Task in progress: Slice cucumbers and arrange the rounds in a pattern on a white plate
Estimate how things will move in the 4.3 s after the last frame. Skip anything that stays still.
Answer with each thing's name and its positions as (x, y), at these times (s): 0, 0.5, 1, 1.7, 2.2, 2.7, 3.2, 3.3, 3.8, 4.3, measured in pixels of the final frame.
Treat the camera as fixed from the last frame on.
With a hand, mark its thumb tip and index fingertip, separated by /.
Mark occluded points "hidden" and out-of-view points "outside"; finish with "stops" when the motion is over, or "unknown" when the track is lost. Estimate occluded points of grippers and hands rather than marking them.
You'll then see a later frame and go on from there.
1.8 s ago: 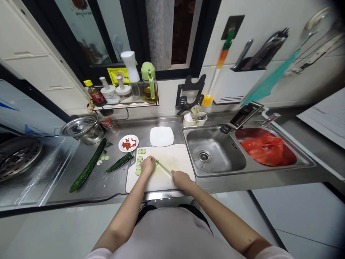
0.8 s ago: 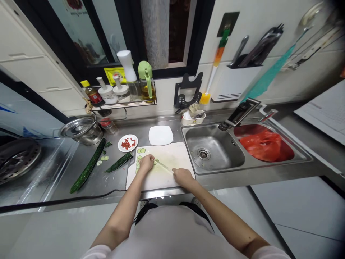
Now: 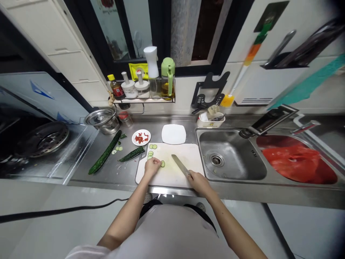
round cucumber slice: (162, 163) (149, 166) (148, 166) hidden hidden hidden (148, 167) stops
round cucumber slice: (155, 146) (155, 146) (155, 146) (155, 146) (155, 147) (163, 153) (167, 160) stops
left hand: (160, 162)/(159, 163) (146, 166)/(145, 167) (145, 167)/(144, 167) (153, 151)/(152, 147) (154, 148)/(153, 145) (160, 153)/(160, 151) (163, 159)/(165, 158) stops

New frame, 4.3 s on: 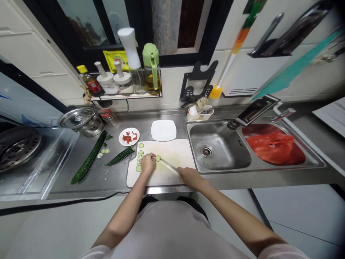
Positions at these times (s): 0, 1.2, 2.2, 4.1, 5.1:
round cucumber slice: (158, 158) (158, 159) (161, 160) hidden (137, 171)

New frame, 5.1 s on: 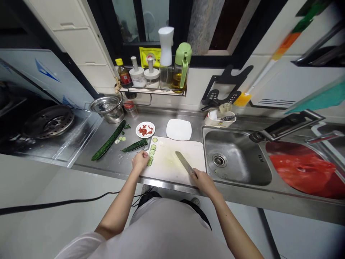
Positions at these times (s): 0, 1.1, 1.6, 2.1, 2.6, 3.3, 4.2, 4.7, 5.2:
kitchen cleaver with black handle: (185, 163) (185, 165) (181, 166) (179, 166) stops
round cucumber slice: (155, 140) (158, 141) (169, 156) stops
left hand: (148, 157)/(147, 156) (155, 141)/(156, 140) (166, 154)/(168, 153) (165, 153)/(167, 153) (165, 153)/(167, 153) (165, 154)/(166, 153) (165, 153)/(166, 153) (166, 156)/(168, 154) (166, 155)/(168, 155)
right hand: (192, 173)/(193, 175) (192, 175)/(192, 177) (189, 175)/(189, 176) (187, 175)/(187, 177) (187, 179)/(186, 178) (186, 176)/(184, 176) stops

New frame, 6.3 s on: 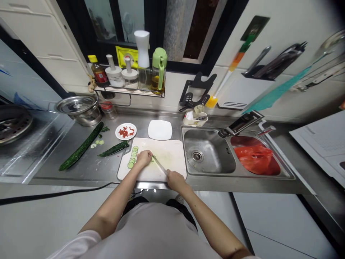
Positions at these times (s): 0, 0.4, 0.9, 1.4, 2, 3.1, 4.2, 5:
kitchen cleaver with black handle: (161, 166) (167, 167) (165, 165) (163, 162) (165, 160) (182, 156) (180, 153) (180, 153)
round cucumber slice: (153, 158) (153, 159) (147, 164) (130, 167) (130, 167) (132, 164) stops
left hand: (149, 157)/(152, 156) (151, 158)/(151, 156) (145, 163)/(145, 162) (127, 166)/(127, 165) (127, 167)/(127, 166) (136, 164)/(136, 164) (150, 134)/(148, 131) (150, 134)/(151, 134)
right hand: (169, 176)/(168, 176) (173, 177)/(173, 178) (171, 174)/(172, 176) (170, 171)/(170, 173) (171, 170)/(171, 171) (181, 159)/(185, 156) (180, 137)/(181, 137) (174, 133)/(174, 134)

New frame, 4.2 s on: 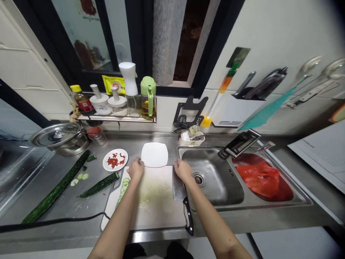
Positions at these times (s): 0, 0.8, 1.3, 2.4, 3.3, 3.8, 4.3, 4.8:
square white plate: (155, 155) (155, 155) (155, 178) (152, 191) stops
round cucumber slice: (117, 212) (117, 212) (117, 212) (117, 212) (117, 212) (117, 212) (113, 219) (117, 217)
left hand: (142, 162)/(140, 157) (142, 161)/(143, 160) (138, 187)/(139, 184) (133, 201)/(134, 197) (128, 204)/(126, 197) (112, 216)/(109, 211) (115, 214)/(113, 213) (120, 207)/(119, 204)
right hand: (176, 163)/(177, 162) (170, 157)/(169, 158) (173, 180)/(172, 181) (170, 194)/(169, 194) (170, 193)/(173, 187) (172, 197)/(172, 191) (173, 199)/(172, 193) (170, 197)/(169, 194)

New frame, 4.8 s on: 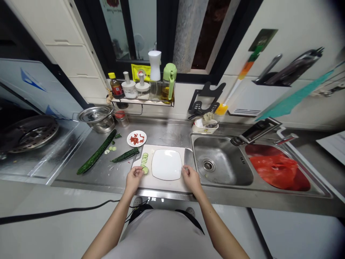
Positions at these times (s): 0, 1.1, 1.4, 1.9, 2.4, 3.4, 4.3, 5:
round cucumber slice: (145, 170) (168, 154) stops
left hand: (144, 169)/(142, 168) (168, 154)/(165, 150) (169, 155)/(166, 150) (168, 155)/(165, 151) stops
right hand: (183, 168)/(182, 167) (172, 157)/(169, 157) (170, 159)/(169, 159) (170, 157)/(168, 159) (170, 155)/(169, 156) stops

